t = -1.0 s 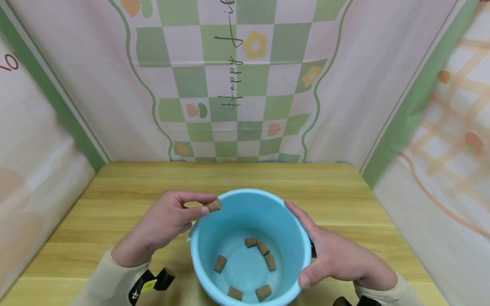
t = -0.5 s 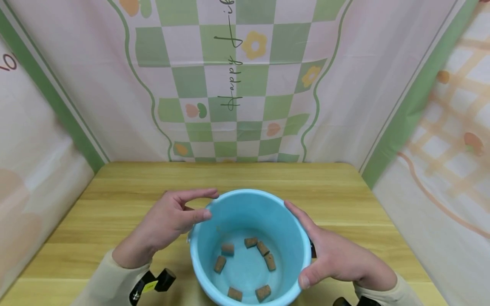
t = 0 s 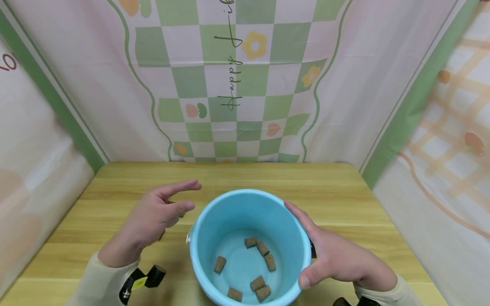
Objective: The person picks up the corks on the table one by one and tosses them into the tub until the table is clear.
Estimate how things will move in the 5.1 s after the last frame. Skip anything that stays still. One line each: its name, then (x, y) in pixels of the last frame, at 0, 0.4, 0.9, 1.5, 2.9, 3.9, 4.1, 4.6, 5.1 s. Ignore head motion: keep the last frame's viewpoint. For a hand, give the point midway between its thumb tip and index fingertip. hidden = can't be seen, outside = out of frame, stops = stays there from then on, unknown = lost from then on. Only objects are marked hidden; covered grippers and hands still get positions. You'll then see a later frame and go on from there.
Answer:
brown cork: (161, 235) (161, 235) (161, 235) (161, 235) (160, 225) (157, 223) (157, 223) (158, 223) (157, 220)
left hand: (208, 194) (189, 190) (174, 193) (174, 203) (173, 222) (171, 219) (171, 220) (172, 221) (168, 216)

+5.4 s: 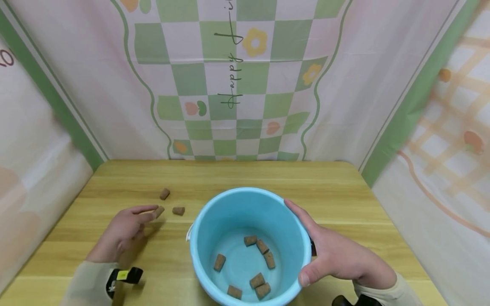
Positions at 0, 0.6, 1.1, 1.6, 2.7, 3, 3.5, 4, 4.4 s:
brown cork: (158, 212) (164, 204) (174, 199) (188, 197) (209, 204) (211, 204) (213, 204) (226, 274) (229, 245)
left hand: (167, 210) (172, 201) (181, 197) (196, 196) (218, 205) (220, 205) (222, 204) (221, 201) (213, 196)

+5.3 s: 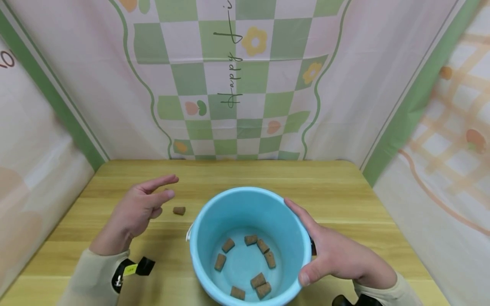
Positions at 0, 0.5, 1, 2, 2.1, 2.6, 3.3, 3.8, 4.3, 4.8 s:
left hand: (186, 185) (174, 180) (170, 183) (174, 188) (174, 189) (175, 190) (172, 193) (169, 195) (168, 194) (172, 183)

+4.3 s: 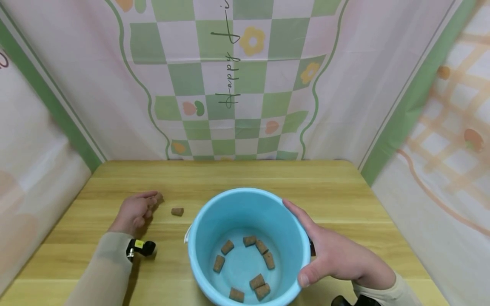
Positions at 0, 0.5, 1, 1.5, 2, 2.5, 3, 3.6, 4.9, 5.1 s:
brown cork: (157, 198) (160, 186) (168, 177) (172, 173) (175, 173) (186, 177) (198, 185) (210, 191) (270, 275) (267, 276)
left hand: (166, 195) (169, 184) (177, 174) (182, 170) (185, 171) (194, 176) (206, 185) (216, 190) stops

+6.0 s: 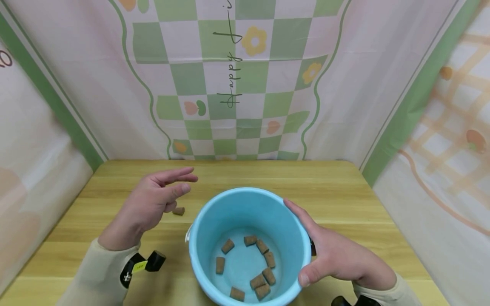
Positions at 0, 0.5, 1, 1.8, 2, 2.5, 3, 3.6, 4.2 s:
left hand: (203, 178) (190, 175) (183, 182) (186, 196) (188, 197) (189, 202) (189, 209) (185, 209) (185, 208)

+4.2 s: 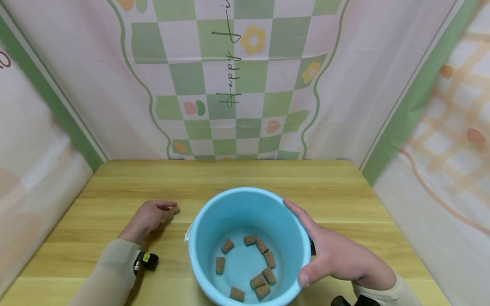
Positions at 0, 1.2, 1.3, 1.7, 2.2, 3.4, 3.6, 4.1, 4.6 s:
brown cork: (174, 210) (178, 196) (179, 194) (185, 189) (190, 190) (216, 210) (219, 211) (223, 213) hidden
left hand: (185, 208) (187, 194) (188, 192) (194, 188) (200, 190) (225, 210) (228, 212) (231, 213) unknown

